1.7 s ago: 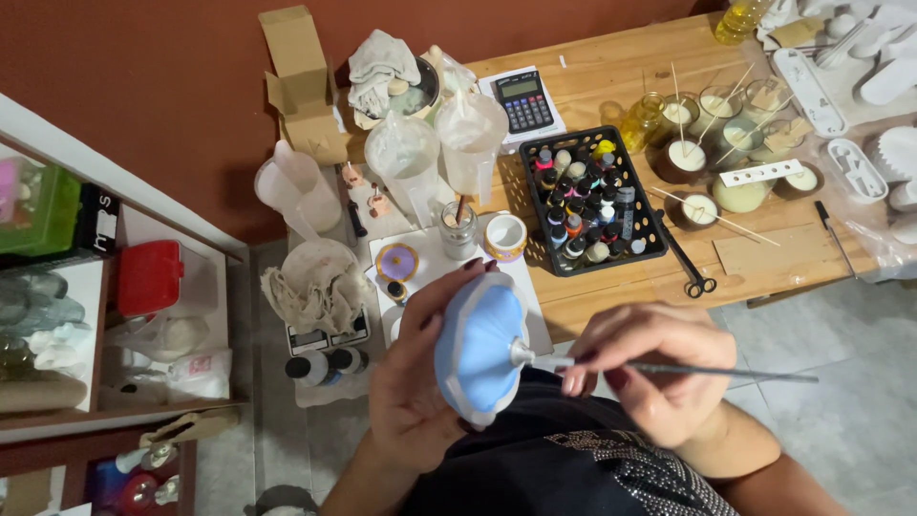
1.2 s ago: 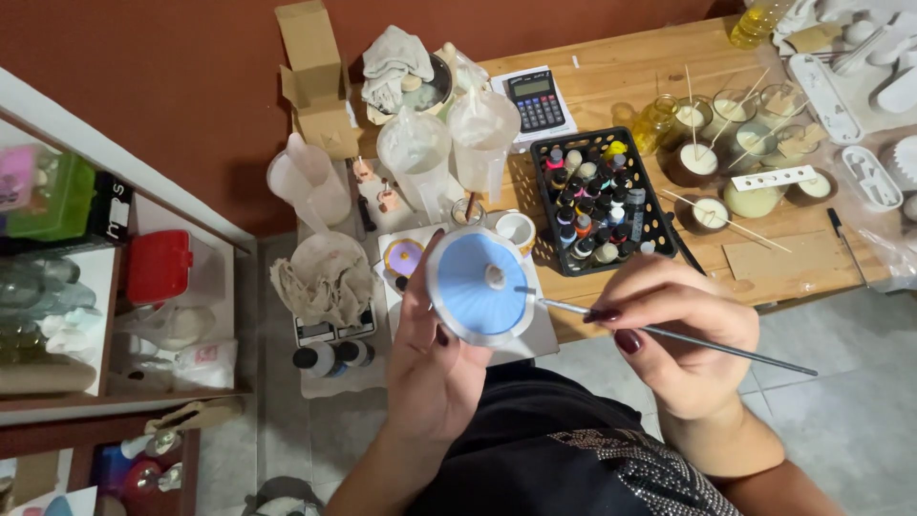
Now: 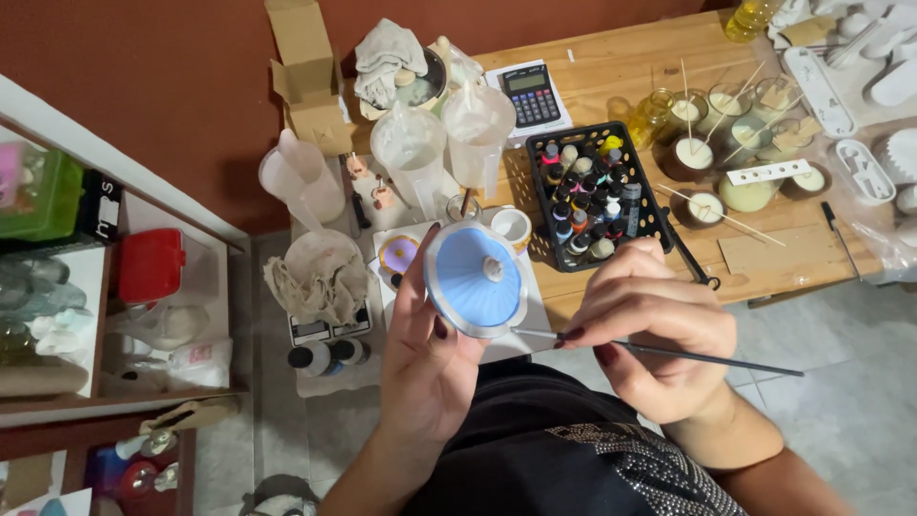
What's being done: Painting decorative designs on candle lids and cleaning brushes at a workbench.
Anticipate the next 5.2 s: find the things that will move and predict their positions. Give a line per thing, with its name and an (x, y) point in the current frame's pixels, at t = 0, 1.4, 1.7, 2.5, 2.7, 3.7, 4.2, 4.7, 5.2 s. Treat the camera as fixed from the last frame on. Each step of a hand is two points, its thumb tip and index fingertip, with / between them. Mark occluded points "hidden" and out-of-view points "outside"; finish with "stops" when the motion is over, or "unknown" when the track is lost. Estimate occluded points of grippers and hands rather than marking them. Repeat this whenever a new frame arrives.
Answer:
blue candle lid with silver rim: (477, 278) (482, 295) (484, 296) (481, 292) (395, 268) (451, 302) (453, 307) (445, 302) (445, 302)
thin black paintbrush: (656, 351) (657, 265) (653, 273) (645, 271) (737, 232) (674, 263) (646, 262) (649, 268) (506, 206)
left hand: (451, 326)/(435, 236) (452, 338)/(442, 248) (450, 342)/(446, 248) (449, 333)/(442, 243) (366, 318)/(360, 255) (431, 272)/(452, 283) (440, 283)/(455, 296) (434, 285)/(422, 284) (372, 390)/(391, 413)
right hand: (602, 343)/(583, 332) (601, 288)/(589, 282) (601, 298)/(591, 291) (592, 308)/(585, 300) (703, 244)/(696, 254) (649, 279)/(643, 277) (621, 279)/(617, 277) (642, 282)/(631, 273) (512, 205)/(507, 210)

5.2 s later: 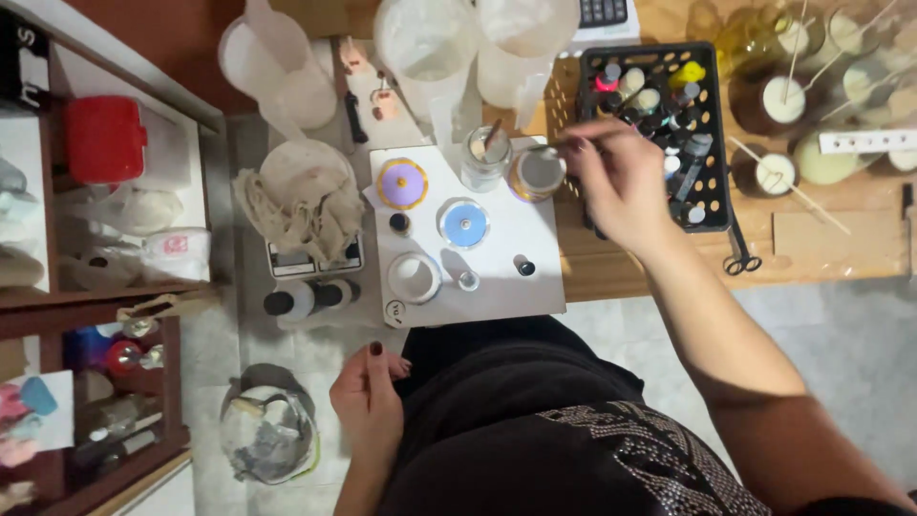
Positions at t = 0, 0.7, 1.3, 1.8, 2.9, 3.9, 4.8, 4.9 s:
thin black paintbrush: (573, 143) (474, 154) (488, 142) stops
small silver paint bottle: (467, 280) (467, 280) (467, 280) (467, 280) (522, 311) (535, 325) (515, 262) (510, 247)
black bottle cap: (526, 267) (526, 267) (526, 267) (533, 276) (547, 310) (562, 324) (547, 263) (538, 247)
left hand: (376, 346)/(396, 369) (361, 348)/(383, 359) (369, 349)/(379, 347) (415, 332)/(393, 307) (525, 328)/(528, 296) (542, 346)/(545, 309) (479, 283)/(442, 227) (416, 244)/(386, 209)
right hand: (582, 144)/(572, 149) (477, 157)/(472, 148) (521, 251)/(517, 243) (531, 287)/(538, 264) (561, 325)/(554, 303) (570, 353)/(554, 317) (539, 280)/(559, 271) (530, 263)/(543, 246)

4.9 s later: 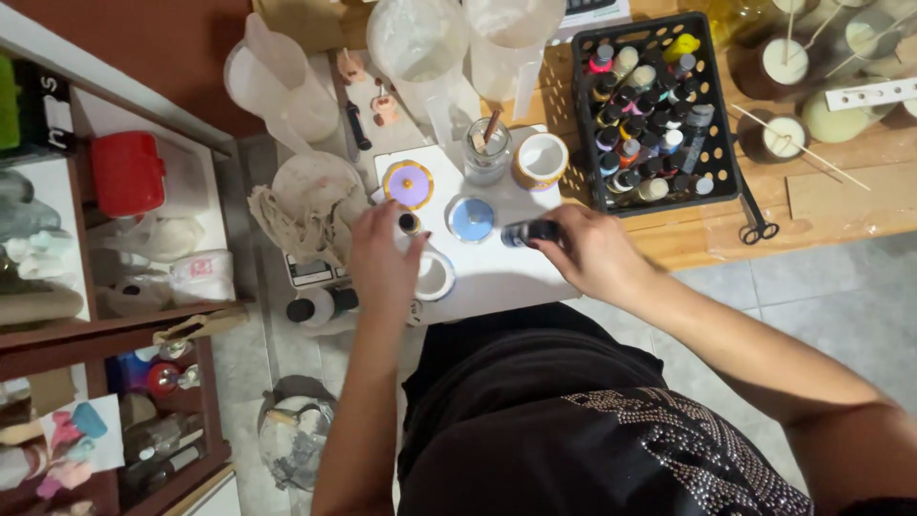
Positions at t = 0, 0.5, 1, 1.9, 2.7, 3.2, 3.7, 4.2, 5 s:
small silver paint bottle: (519, 234) (544, 244) (554, 250) (550, 243) stops
black bottle cap: (546, 231) (542, 240) (559, 248) (559, 240) stops
small gold paint bottle with black cap: (408, 222) (408, 222) (411, 229) (425, 338) (427, 335) (429, 336) (438, 298) (465, 278) (458, 290)
white and blue candle pot: (433, 275) (433, 275) (433, 275) (434, 273) (424, 242) (425, 233) stops
wide flat brush with wooden handle: (490, 129) (490, 129) (490, 129) (490, 129) (490, 129) (490, 129) (490, 129) (490, 129) (494, 150)
left hand: (427, 236)/(396, 204) (414, 254)/(385, 228) (427, 235)/(412, 220) (440, 349)/(431, 317) (438, 350)/(430, 311) (440, 349)/(430, 310) (446, 302)/(436, 279) (478, 288)/(461, 261) (516, 183)/(484, 135)
right hand: (539, 244)/(551, 227) (546, 255)/(547, 239) (555, 258)/(557, 231) (478, 313)/(454, 302) (466, 290)/(440, 272) (469, 280)/(446, 262) (521, 282)/(512, 272) (563, 290)/(555, 281) (585, 306)/(576, 297)

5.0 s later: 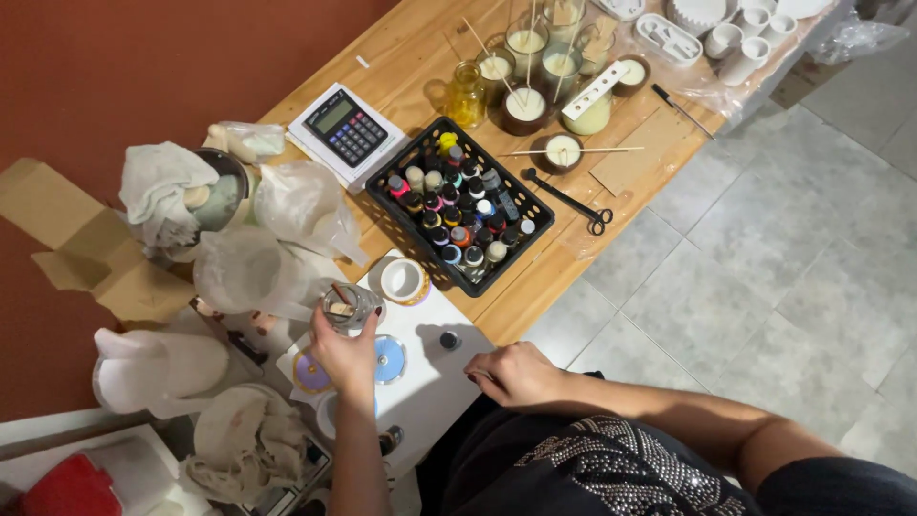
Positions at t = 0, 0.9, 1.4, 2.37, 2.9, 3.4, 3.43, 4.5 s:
glass rinsing jar: (350, 308) (429, 362) (439, 365) (433, 350) (430, 352) (420, 355) (420, 355) (409, 356)
wide flat brush with wooden handle: (341, 302) (431, 383) (428, 370) (424, 343) (423, 352) (400, 361) (401, 362) (397, 386)
left hand: (375, 314)/(323, 300) (441, 380)/(383, 368) (459, 403)/(398, 371) (460, 407)/(395, 359) (459, 408)/(392, 371) (455, 411)/(379, 372) (454, 410)/(376, 373) (441, 417)/(375, 373)
right hand: (481, 378)/(472, 375) (460, 438)/(440, 424) (491, 403)/(477, 395) (425, 362)/(399, 361) (422, 393)/(405, 369) (397, 391)/(379, 390) (399, 392)/(377, 393) (401, 441)/(384, 420)

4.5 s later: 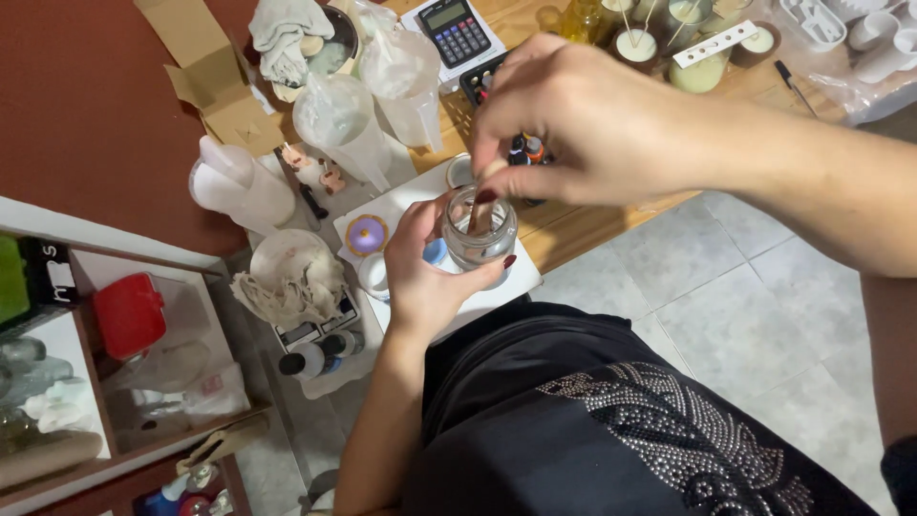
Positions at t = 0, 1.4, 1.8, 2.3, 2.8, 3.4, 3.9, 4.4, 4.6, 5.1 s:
glass rinsing jar: (479, 228) (477, 229) (482, 233) (480, 226) (473, 222) (412, 158) (414, 179) (413, 179) (411, 182) (421, 181)
wide flat brush with wooden handle: (484, 201) (503, 229) (509, 217) (516, 205) (494, 210) (431, 121) (425, 160) (423, 151) (427, 149) (451, 140)
left hand: (502, 261)/(462, 197) (497, 263)/(462, 204) (502, 265)/(466, 203) (503, 255)/(464, 196) (503, 247)/(460, 193) (439, 191)/(396, 141) (434, 210)/(397, 176) (434, 210)/(396, 177) (433, 210)/(393, 180) (347, 248)/(334, 243)
right hand: (497, 199)/(491, 171) (539, 239)/(548, 222) (555, 246)/(519, 218) (528, 219)/(512, 202) (506, 223)/(490, 211) (448, 102)/(440, 95) (434, 154)/(427, 146) (432, 148)/(427, 140) (440, 136)/(435, 130) (471, 119)/(467, 116)

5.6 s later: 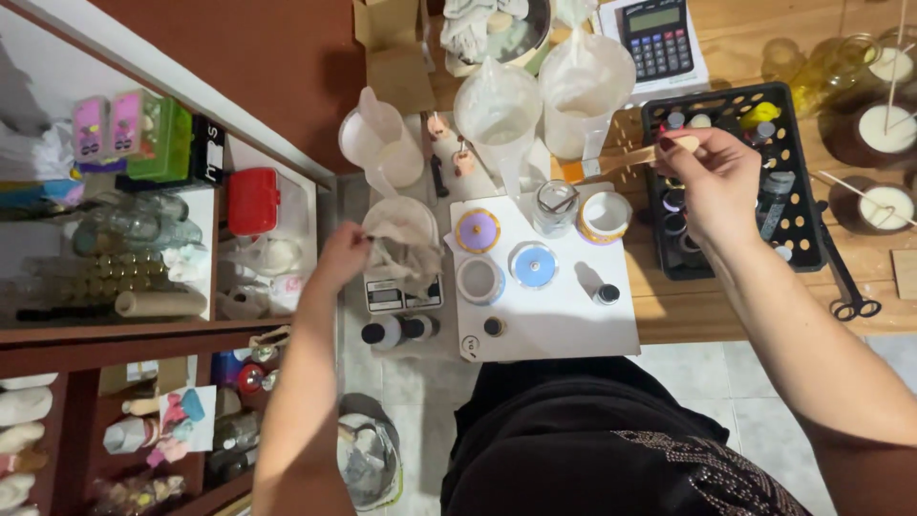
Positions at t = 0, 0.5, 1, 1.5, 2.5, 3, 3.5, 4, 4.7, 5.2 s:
wide flat brush with wooden handle: (628, 159) (651, 120) (548, 257) (638, 241) (685, 274) (692, 285) (785, 255) (706, 276) (725, 211) (579, 265)
stained off-white rag: (400, 252) (327, 215) (461, 318) (637, 391) (642, 405) (624, 381) (590, 319) (607, 362) (571, 312) (579, 330)
left hand: (369, 241)/(366, 235) (240, 174)/(259, 139) (412, 209)/(453, 161) (580, 327)/(598, 261) (602, 349)/(624, 312) (580, 330)/(588, 318) (523, 304)/(537, 271) (579, 324)/(595, 286) (549, 310)/(569, 255) (557, 306)/(598, 296)
right hand: (670, 144)/(667, 136) (727, 102)/(722, 95) (624, 191)/(598, 162) (644, 214)/(626, 175) (734, 248)/(721, 233) (731, 266)/(727, 247) outside (757, 253)/(763, 246) (786, 308)/(793, 299) (628, 315)/(631, 305)

